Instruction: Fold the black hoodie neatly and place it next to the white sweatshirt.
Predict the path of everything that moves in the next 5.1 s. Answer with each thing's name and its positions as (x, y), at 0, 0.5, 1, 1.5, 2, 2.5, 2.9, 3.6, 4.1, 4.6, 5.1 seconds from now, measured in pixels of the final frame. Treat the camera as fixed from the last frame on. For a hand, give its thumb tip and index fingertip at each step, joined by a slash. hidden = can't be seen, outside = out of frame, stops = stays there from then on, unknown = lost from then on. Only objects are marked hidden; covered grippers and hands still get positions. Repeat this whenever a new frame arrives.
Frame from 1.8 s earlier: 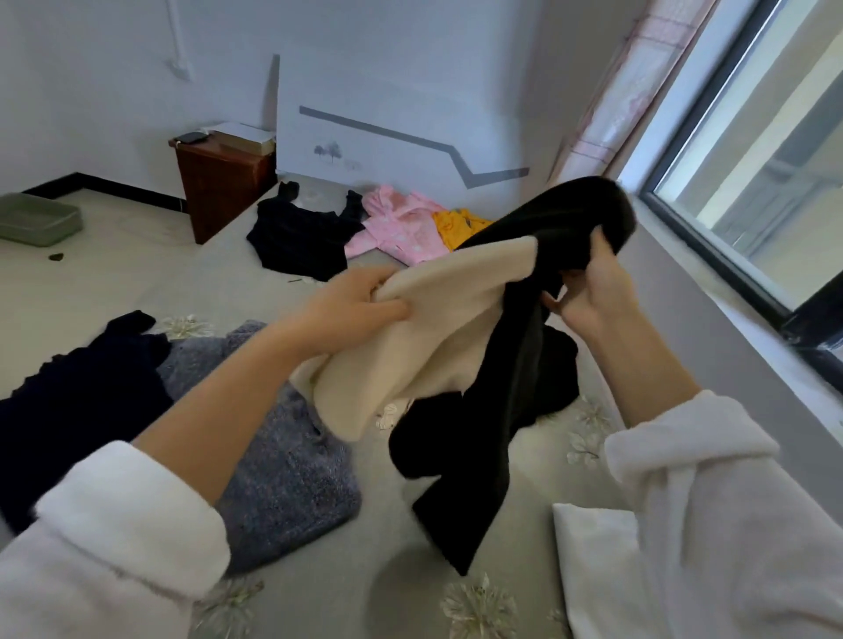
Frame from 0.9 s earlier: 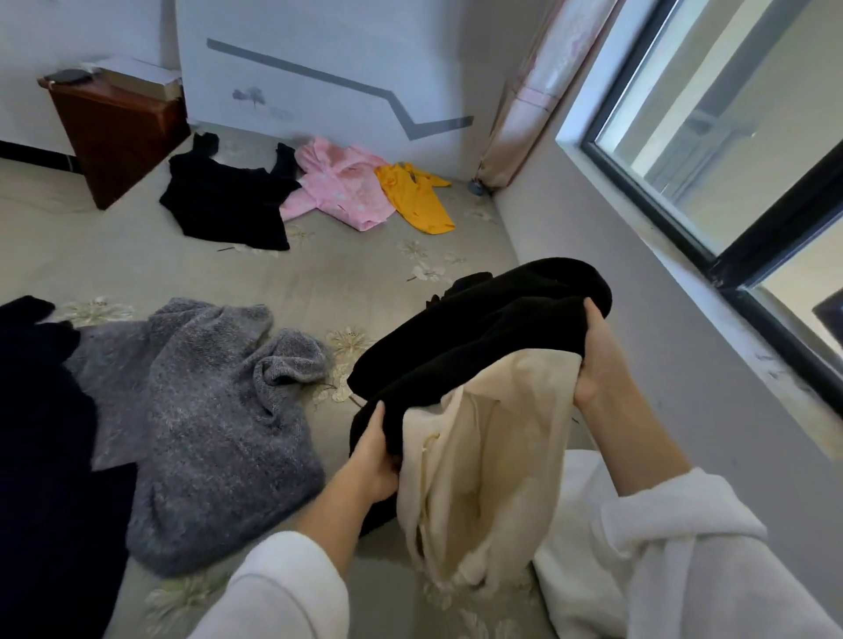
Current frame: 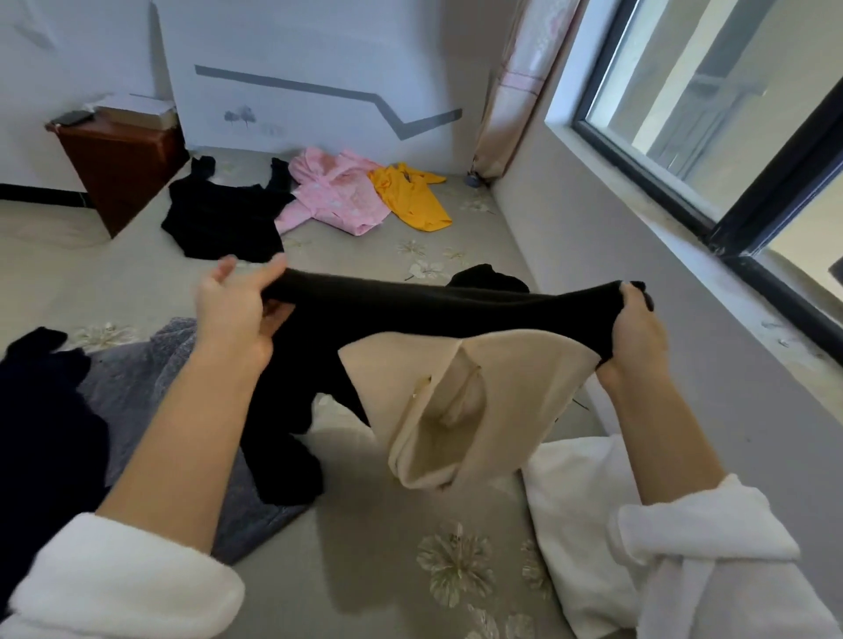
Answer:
black hoodie with cream hood: (435, 323) (373, 319) (379, 355) (359, 426) (356, 415) (354, 429) (351, 434) (357, 415) (365, 422) (360, 438) (370, 433)
left hand: (279, 257)/(255, 255) (231, 172)/(201, 173) (262, 329)/(239, 328) (293, 560)/(298, 574) (331, 506)/(333, 505) outside outside (322, 526)/(292, 541) (321, 551)/(316, 543) (415, 549)/(408, 515) (428, 542)/(420, 512)
right hand: (617, 285)/(606, 296) (561, 223)/(552, 249) (537, 365)/(530, 371) (462, 531)/(456, 519) (429, 510)/(426, 520) (424, 588)/(411, 597) outside (457, 530)/(451, 561) (492, 473)/(501, 472) (509, 480)/(517, 491) (533, 463)/(542, 457)

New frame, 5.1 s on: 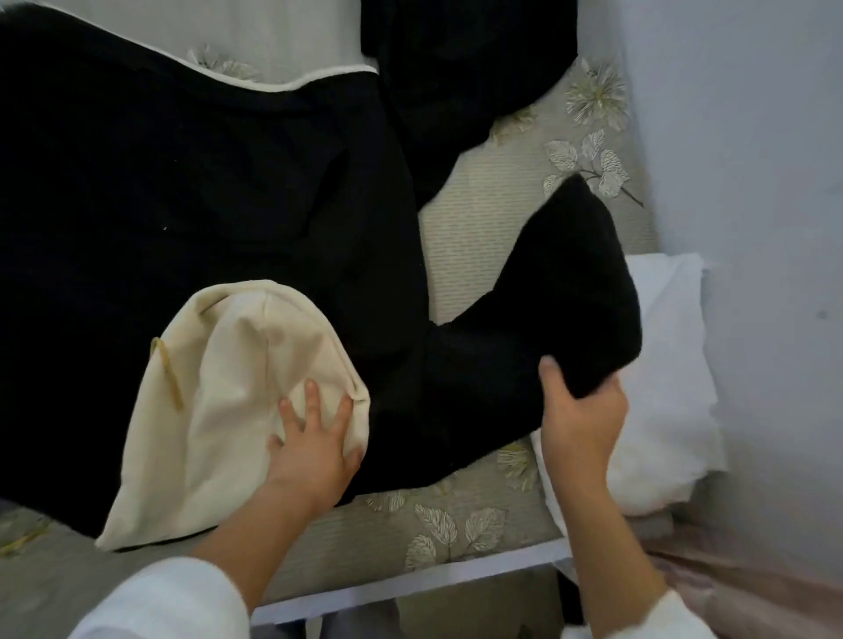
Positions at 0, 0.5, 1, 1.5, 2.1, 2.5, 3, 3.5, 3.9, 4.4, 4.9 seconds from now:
black hoodie with cream hood: (230, 283) (238, 279) (215, 278) (221, 284) (217, 300) (176, 320) (176, 342) (162, 341) (172, 345) (228, 335) (249, 330)
left hand: (359, 439)/(349, 390) (375, 417)/(352, 383) (407, 452)/(413, 412) (334, 479)/(360, 442) outside outside outside outside outside (234, 385)/(227, 323) (210, 503)/(176, 436)
right hand: (547, 348)/(567, 339) (644, 285)/(625, 275) (328, 274)/(314, 243) (352, 366)/(346, 316) (190, 537)/(190, 436) (232, 506)/(241, 479) (74, 514)/(80, 424) (25, 517)/outside (34, 503)/(28, 438) (294, 409)/(282, 388) (270, 399)/(277, 340)

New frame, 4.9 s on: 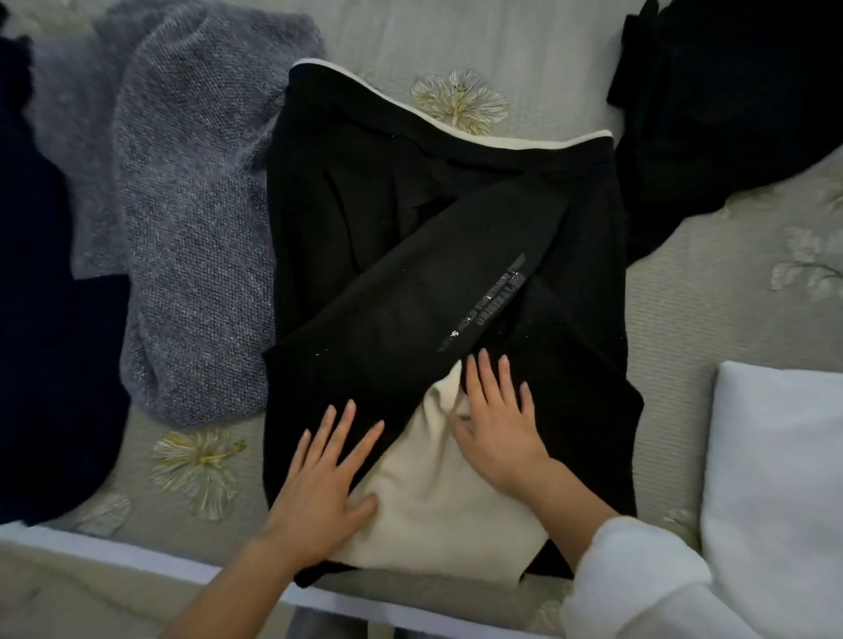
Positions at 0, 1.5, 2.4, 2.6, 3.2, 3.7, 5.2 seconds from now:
black hoodie with cream hood: (448, 336) (473, 528) (472, 466) (481, 454) (475, 448) (471, 451) outside
left hand: (380, 487)/(376, 415) outside (374, 323)/(379, 299) (427, 346)/(428, 306) (416, 396)/(408, 349) (322, 431)/(275, 397) outside
right hand: (453, 407)/(470, 353) outside (599, 371)/(579, 350) (578, 356)/(586, 322) (582, 405)/(585, 365) (631, 441)/(647, 441) outside

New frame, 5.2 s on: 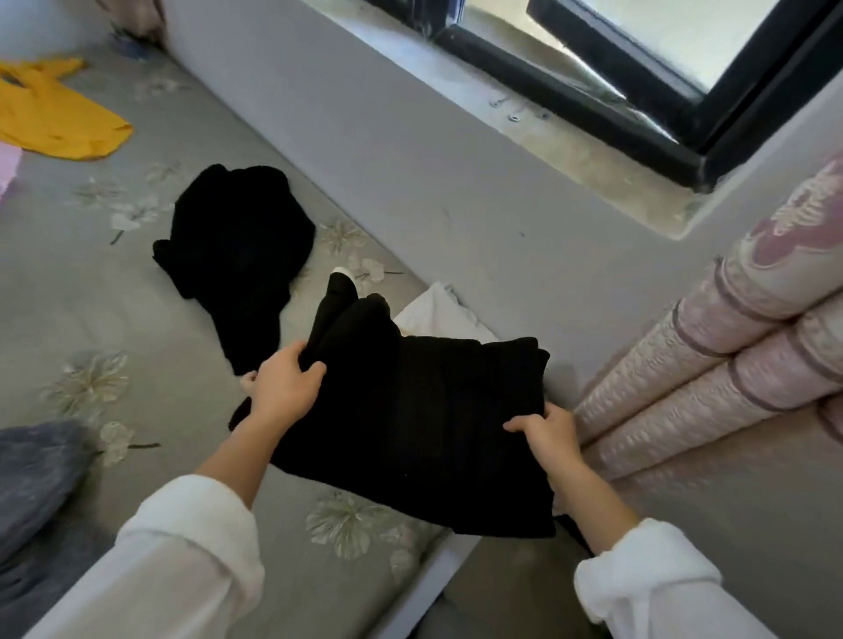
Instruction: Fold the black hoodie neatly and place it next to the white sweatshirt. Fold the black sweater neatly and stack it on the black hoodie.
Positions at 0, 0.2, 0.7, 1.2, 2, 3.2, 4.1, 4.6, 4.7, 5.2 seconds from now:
black hoodie with cream hood: (415, 415) (433, 376) (444, 360) (446, 348) stops
black sweater: (237, 248) (237, 248) (237, 248) (237, 248) (237, 248) (251, 421) (256, 410) (161, 361) (151, 382) (192, 403)
left hand: (317, 358)/(317, 358) (351, 294)/(350, 291) (413, 345)/(397, 319) (420, 389)/(395, 350) (251, 397)/(219, 374) (261, 555)/(262, 566) (84, 607)/(108, 490) outside outside outside
right hand: (507, 425)/(509, 408) (514, 398)/(518, 382) (511, 401)/(548, 394) (454, 431)/(460, 387) (301, 365)/(292, 352) (279, 491)/(268, 489) outside unknown

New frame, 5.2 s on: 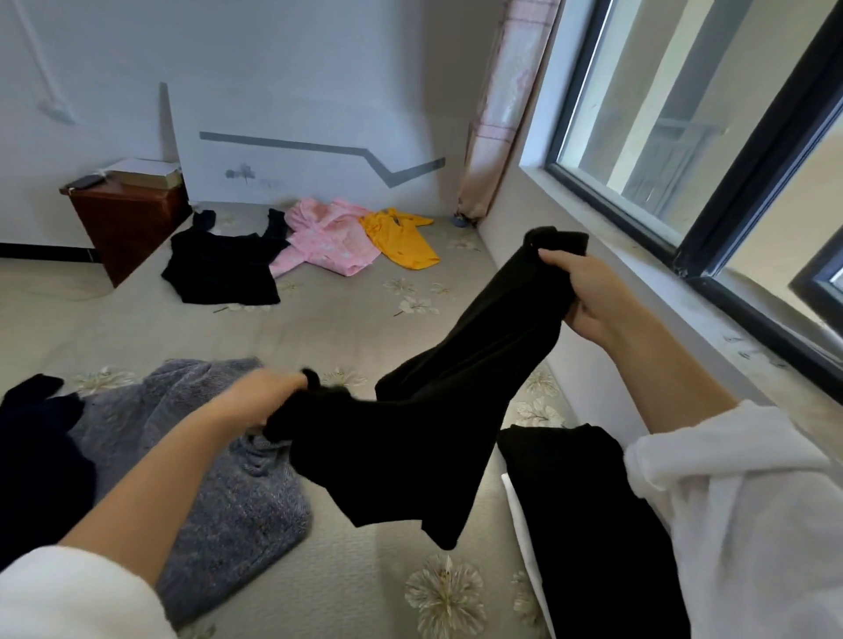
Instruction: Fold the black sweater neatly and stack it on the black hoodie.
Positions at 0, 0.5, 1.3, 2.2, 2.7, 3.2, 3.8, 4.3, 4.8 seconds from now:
black sweater: (435, 415) (474, 425) (469, 351) (414, 341) (440, 450) (427, 430) (380, 399) (405, 326) (453, 356)
left hand: (306, 379)/(291, 401) (406, 376)/(372, 334) (426, 393)/(429, 394) (393, 173)/(411, 182) (435, 361)/(416, 379) (420, 346)/(428, 323) (390, 262)/(384, 273) (342, 197)/(342, 218) (382, 222)/(369, 253)
right hand: (535, 252)/(527, 254) (489, 278)/(477, 282) (527, 248)/(504, 214) (422, 388)/(418, 388) (437, 330)/(420, 353) (446, 353)/(424, 358) (450, 353)/(450, 357) (450, 297)/(461, 270) (452, 163)/(463, 191)

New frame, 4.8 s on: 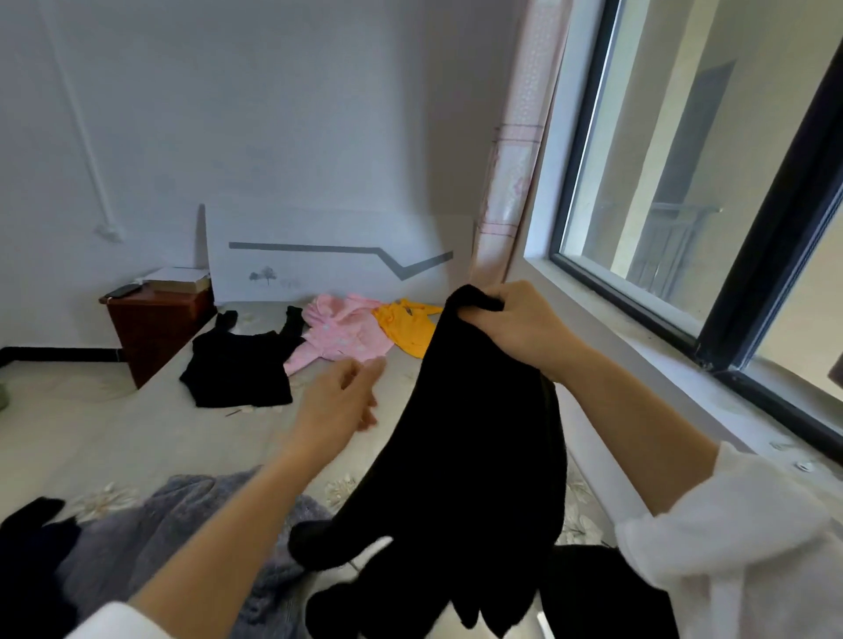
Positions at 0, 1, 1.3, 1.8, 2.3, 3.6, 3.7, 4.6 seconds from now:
black sweater: (468, 481) (473, 504) (416, 529) (401, 512) (418, 393) (392, 620) (392, 615) (418, 597)
left hand: (384, 361)/(371, 391) (360, 422)/(359, 440) (311, 451)/(318, 436) (277, 403)/(280, 413) (268, 394)/(274, 357) outside outside outside
right hand: (451, 302)/(464, 324) (559, 372)/(585, 409) (612, 484)/(604, 475) (551, 413)/(548, 435) (586, 394)/(576, 362) outside outside (603, 561)/(590, 543)

